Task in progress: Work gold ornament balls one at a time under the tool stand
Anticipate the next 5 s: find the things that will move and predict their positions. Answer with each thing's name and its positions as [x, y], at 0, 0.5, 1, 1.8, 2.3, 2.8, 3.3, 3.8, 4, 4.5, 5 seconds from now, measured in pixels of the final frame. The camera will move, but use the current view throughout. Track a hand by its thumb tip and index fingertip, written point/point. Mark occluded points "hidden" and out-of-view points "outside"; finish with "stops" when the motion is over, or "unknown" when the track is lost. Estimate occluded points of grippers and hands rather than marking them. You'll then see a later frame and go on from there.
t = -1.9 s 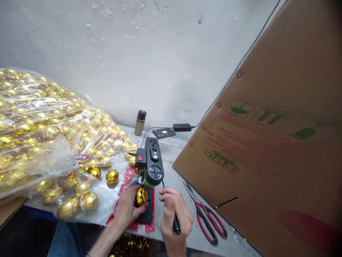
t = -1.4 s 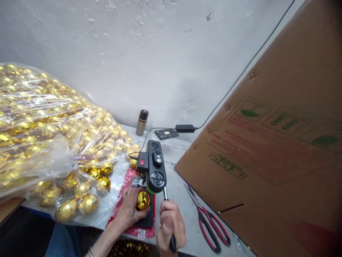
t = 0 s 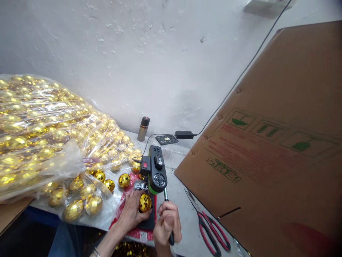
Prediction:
gold ornament ball: [145, 203] [144, 206] [148, 213] [148, 213] [151, 215] [147, 225] hidden hidden hidden hidden hidden
gold ornament ball: [124, 181] [124, 181] [126, 180] [128, 194] [136, 200] [133, 196] [139, 200] [144, 202] stops
black-handled drill press lever: [170, 230] [179, 220] [177, 223] [177, 224] [177, 224] [177, 224] [176, 224] [181, 221] [179, 223] [172, 233] [171, 233]
left hand: [145, 210]/[146, 196] [147, 213]/[146, 195] [127, 184]/[128, 175] [129, 192]/[129, 184] [138, 207]/[138, 191] [136, 197]/[135, 187] [141, 206]/[141, 191] [144, 210]/[145, 194] [145, 209]/[145, 194] [145, 212]/[146, 196] [145, 212]/[146, 197]
right hand: [169, 216]/[158, 222] [172, 201]/[163, 210] [172, 202]/[162, 210] [173, 200]/[162, 207] [172, 201]/[161, 208] [172, 202]/[162, 209] [171, 202]/[162, 209] [174, 197]/[164, 207] [173, 200]/[163, 211] [169, 213]/[159, 221] [168, 214]/[159, 223]

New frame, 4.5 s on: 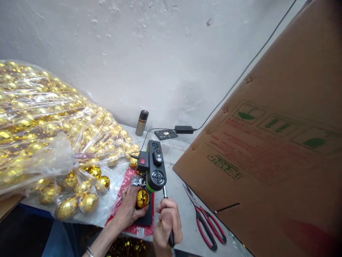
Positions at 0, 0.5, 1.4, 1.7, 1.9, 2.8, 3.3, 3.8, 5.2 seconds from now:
gold ornament ball: [142, 198] [142, 198] [141, 199] [140, 200] [135, 212] hidden hidden hidden hidden
gold ornament ball: [104, 183] [104, 183] [104, 183] [104, 183] [104, 183] [131, 188] [136, 197] hidden [142, 199]
black-handled drill press lever: [170, 231] [169, 231] [165, 216] [170, 215] [183, 217] [180, 220] [180, 222] [180, 223] [169, 231]
left hand: [143, 206]/[143, 191] [142, 207]/[144, 191] [144, 208]/[146, 192] [145, 207]/[146, 190] [142, 221]/[141, 197] [135, 186]/[134, 179] [137, 204]/[138, 187] unknown
right hand: [166, 211]/[156, 218] [166, 212]/[156, 220] [164, 213]/[153, 218] [170, 199]/[161, 206] [174, 194]/[167, 206] [176, 193]/[163, 209] [174, 196]/[161, 207] [174, 197]/[160, 206] [167, 212]/[154, 219]

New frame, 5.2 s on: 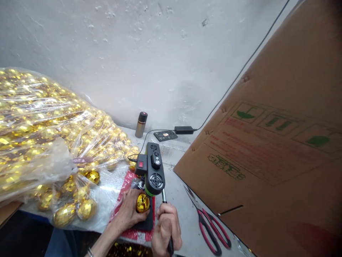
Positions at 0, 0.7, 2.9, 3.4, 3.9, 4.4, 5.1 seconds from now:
gold ornament ball: hidden hidden hidden [129, 197] [142, 202] stops
black-handled drill press lever: [169, 237] [168, 236] [171, 232] [175, 231] [175, 232] [170, 236] [169, 237]
right hand: [166, 217]/[154, 224] [167, 217]/[155, 226] [168, 209]/[157, 221] [171, 204]/[158, 212] [168, 207]/[157, 215] [166, 214]/[155, 223] [166, 217]/[154, 224]

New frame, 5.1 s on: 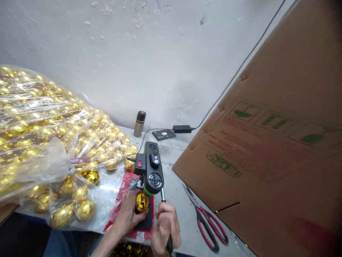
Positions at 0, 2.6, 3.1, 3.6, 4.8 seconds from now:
gold ornament ball: hidden hidden [133, 244] [130, 196] [140, 201]
black-handled drill press lever: [168, 236] [166, 205] [166, 205] [166, 205] [168, 234]
left hand: [143, 210]/[143, 193] [129, 217]/[133, 215] [131, 238]/[140, 230] [134, 197]/[129, 186] [141, 209]/[141, 192]

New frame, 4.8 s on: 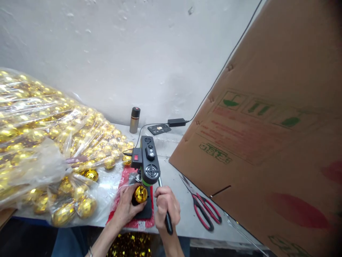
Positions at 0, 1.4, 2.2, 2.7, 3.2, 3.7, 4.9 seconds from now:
gold ornament ball: [141, 194] [143, 195] [143, 194] [132, 223] hidden hidden hidden
gold ornament ball: [110, 163] [110, 163] [110, 163] [110, 163] [116, 168] [135, 190] [141, 193]
black-handled drill press lever: [167, 219] [168, 222] [161, 218] [171, 215] [171, 215] [175, 209] [167, 222]
left hand: [142, 201]/[141, 186] [142, 203]/[142, 187] [143, 202]/[143, 186] [125, 193]/[123, 180] [122, 167]/[118, 164] [139, 191]/[135, 183] [144, 200]/[141, 187]
right hand: [163, 197]/[155, 206] [165, 200]/[155, 208] [160, 203]/[153, 209] [166, 189]/[155, 199] [166, 189]/[155, 199] [168, 182]/[157, 196] [162, 200]/[152, 207]

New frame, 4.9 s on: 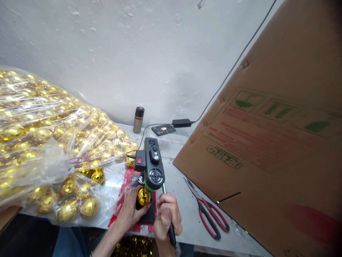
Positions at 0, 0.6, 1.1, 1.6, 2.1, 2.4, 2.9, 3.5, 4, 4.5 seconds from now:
gold ornament ball: [97, 176] [97, 176] [97, 176] [97, 176] [99, 175] [116, 179] [137, 193] [141, 195] [144, 197] [144, 197]
black-handled drill press lever: [171, 230] [171, 230] [164, 227] [182, 219] [174, 223] [174, 223] [177, 222] [178, 223] [175, 228] [171, 231]
left hand: [146, 203]/[144, 189] [146, 202]/[143, 189] [146, 203]/[144, 189] [144, 208]/[142, 190] [105, 177]/[103, 172] [121, 179]/[118, 173] [140, 192]/[138, 183] [142, 198]/[142, 185] [146, 202]/[144, 191] [146, 203]/[144, 191]
right hand: [166, 206]/[155, 212] [165, 207]/[155, 212] [162, 210]/[153, 215] [171, 192]/[160, 203] [168, 196]/[160, 212] [168, 196]/[159, 208] [170, 194]/[159, 206] [170, 195]/[159, 204] [168, 200]/[158, 211] [164, 206]/[155, 213]

